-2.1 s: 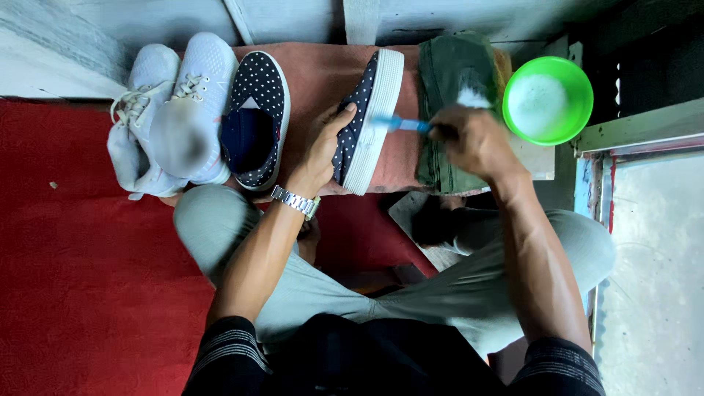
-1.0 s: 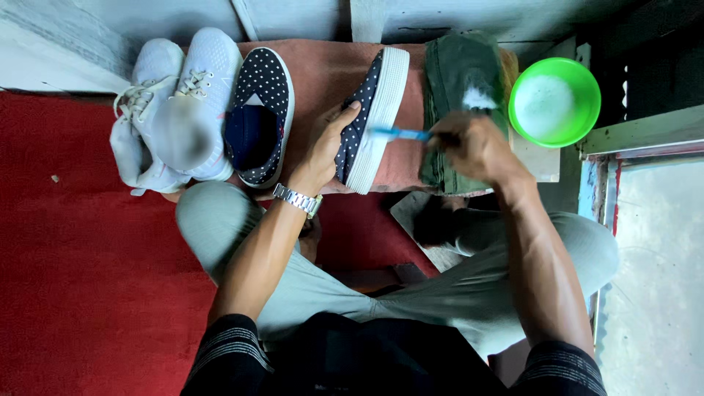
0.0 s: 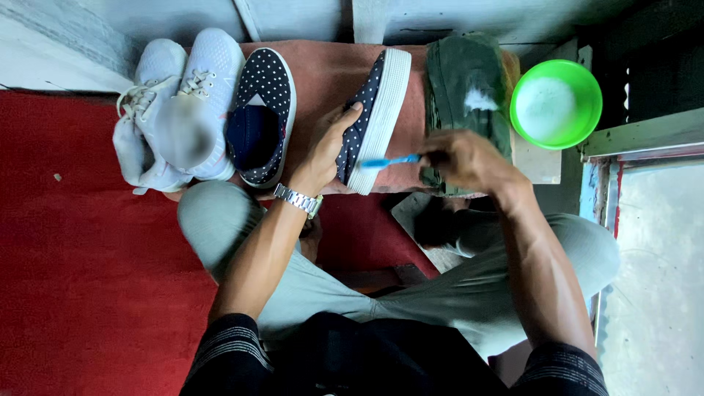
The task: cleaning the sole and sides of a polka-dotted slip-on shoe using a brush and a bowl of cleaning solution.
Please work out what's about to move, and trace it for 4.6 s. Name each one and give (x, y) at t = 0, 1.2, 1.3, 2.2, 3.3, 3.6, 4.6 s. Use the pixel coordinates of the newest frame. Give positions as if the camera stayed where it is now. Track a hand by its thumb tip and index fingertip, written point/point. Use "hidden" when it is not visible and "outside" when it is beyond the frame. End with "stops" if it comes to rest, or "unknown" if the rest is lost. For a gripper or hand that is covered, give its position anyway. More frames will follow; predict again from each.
blue toothbrush: (408, 160) (416, 146) (412, 144) (414, 139) (418, 135) (412, 148) (413, 149)
left hand: (368, 101)/(369, 110) (324, 45)/(341, 64) (330, 53)/(342, 73) (333, 86)/(339, 100) (365, 91)/(373, 104) (366, 93)/(374, 106) (358, 91)/(365, 109)
right hand: (429, 155)/(410, 157) (438, 150)/(427, 151) (440, 147)/(426, 151) (436, 144)/(430, 144) (438, 145)/(427, 142) (437, 152)/(422, 148) (438, 155)/(422, 154)

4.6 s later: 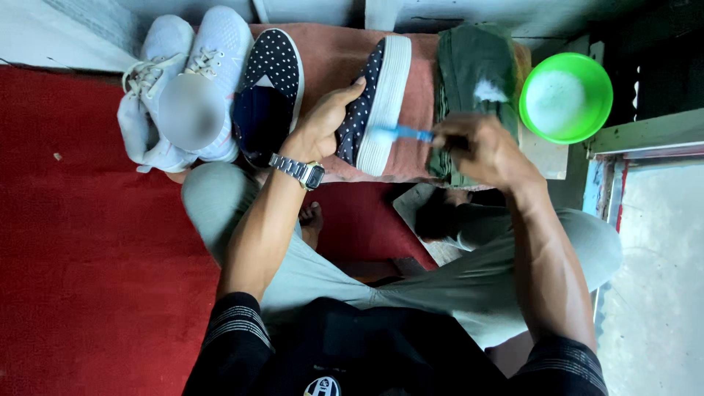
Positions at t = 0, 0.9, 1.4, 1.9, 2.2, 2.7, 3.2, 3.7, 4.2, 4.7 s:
blue toothbrush: (420, 135) (422, 117) (416, 136) (417, 138) (413, 143) (426, 125) (416, 144) (413, 147) (418, 127) (416, 138)
left hand: (367, 76)/(373, 94) (362, 77)/(377, 85) (367, 82)/(383, 93) (367, 82)/(384, 94) (367, 84)/(379, 95) (369, 85)/(383, 95) (368, 89)/(382, 97) (365, 86)/(379, 95) (368, 89)/(381, 96) (366, 92)/(380, 96)
right hand: (445, 142)/(430, 141) (455, 126)/(439, 126) (445, 144)/(431, 135) (460, 148)/(432, 142) (447, 147)/(426, 145) (452, 127)/(443, 124) (449, 146)/(426, 144) (434, 145)/(423, 139) (444, 123)/(433, 120) (448, 132)/(427, 132)

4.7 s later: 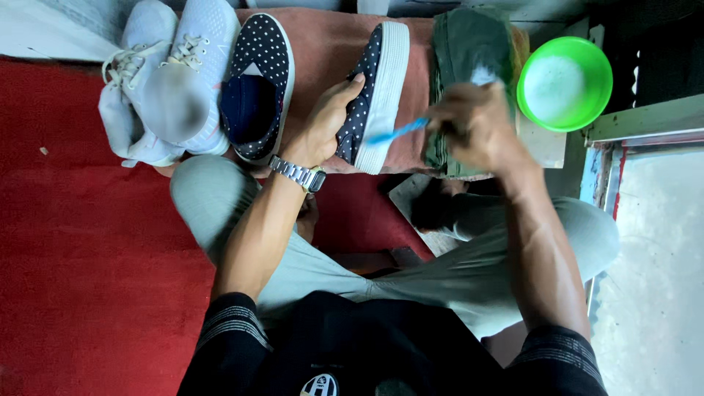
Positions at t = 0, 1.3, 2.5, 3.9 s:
blue toothbrush: (414, 126) (421, 124) (413, 132) (425, 116)
right hand: (446, 120)/(424, 121) (444, 111)/(453, 119) (431, 123)/(438, 126) (450, 108)/(455, 114)

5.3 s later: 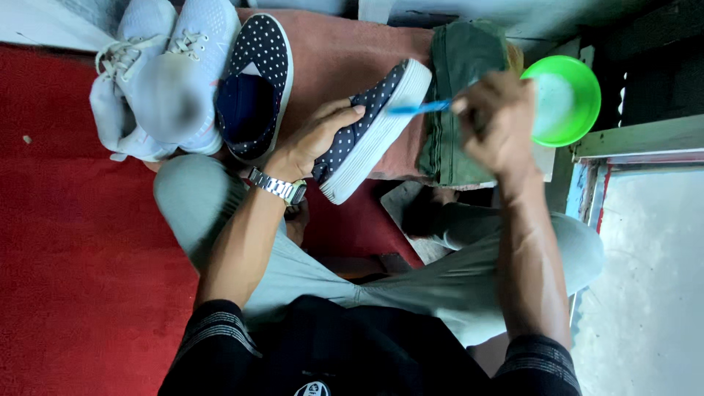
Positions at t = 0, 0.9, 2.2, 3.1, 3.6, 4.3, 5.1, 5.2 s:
navy polka-dot slip-on shoe: (371, 131) (370, 132) (371, 130) (371, 122) (373, 116) (375, 118) (369, 119) (368, 118)
blue toothbrush: (435, 107) (468, 86) (447, 98) (440, 88) (460, 68) (444, 77) (444, 71) (433, 81)
right hand: (466, 106)/(460, 114) (494, 80)/(490, 103) (466, 94)/(463, 104) (461, 89)/(462, 103) (478, 68)/(476, 90) (461, 81)/(464, 88) (460, 79)/(463, 83) (445, 89)/(449, 91)

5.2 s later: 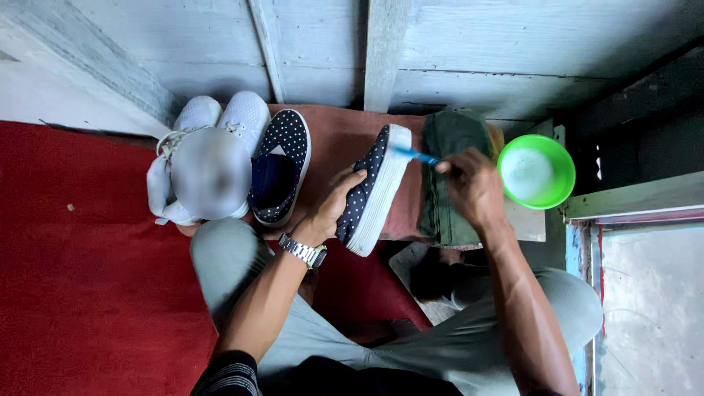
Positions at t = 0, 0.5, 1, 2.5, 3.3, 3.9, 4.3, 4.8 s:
navy polka-dot slip-on shoe: (374, 189) (369, 193) (364, 210) (365, 188) stops
blue toothbrush: (428, 160) (421, 158) (412, 181) (416, 163) (406, 175) (403, 191) (407, 179) (402, 198)
left hand: (375, 175)/(380, 176) (365, 174)/(370, 176) (351, 186)/(359, 191) (355, 168)/(364, 175) stops
right hand: (439, 166)/(442, 167) (434, 165)/(437, 163) (426, 185)/(427, 185) (424, 167)/(429, 168) (422, 177)/(419, 175) (419, 186)/(414, 185) (425, 181)/(421, 182) (418, 196)/(414, 193)

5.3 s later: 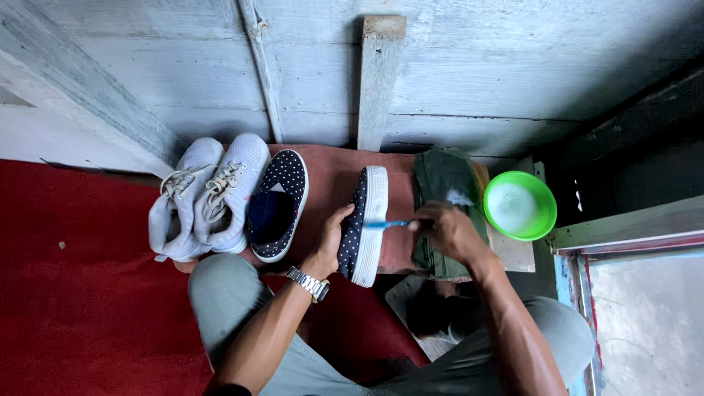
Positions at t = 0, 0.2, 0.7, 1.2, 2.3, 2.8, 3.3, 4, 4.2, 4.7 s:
blue toothbrush: (398, 223) (403, 214) (403, 222) (399, 229) (403, 228) (463, 199) (522, 220) (516, 223) (523, 192) (406, 217)
right hand: (415, 224)/(410, 226) (419, 216)/(418, 217) (418, 221)/(414, 224) (423, 228)/(411, 229) (429, 229)/(416, 228) (490, 211)/(475, 204) (530, 233)/(532, 233) (532, 232)/(528, 243) (536, 214)/(536, 221) (429, 226)/(418, 216)

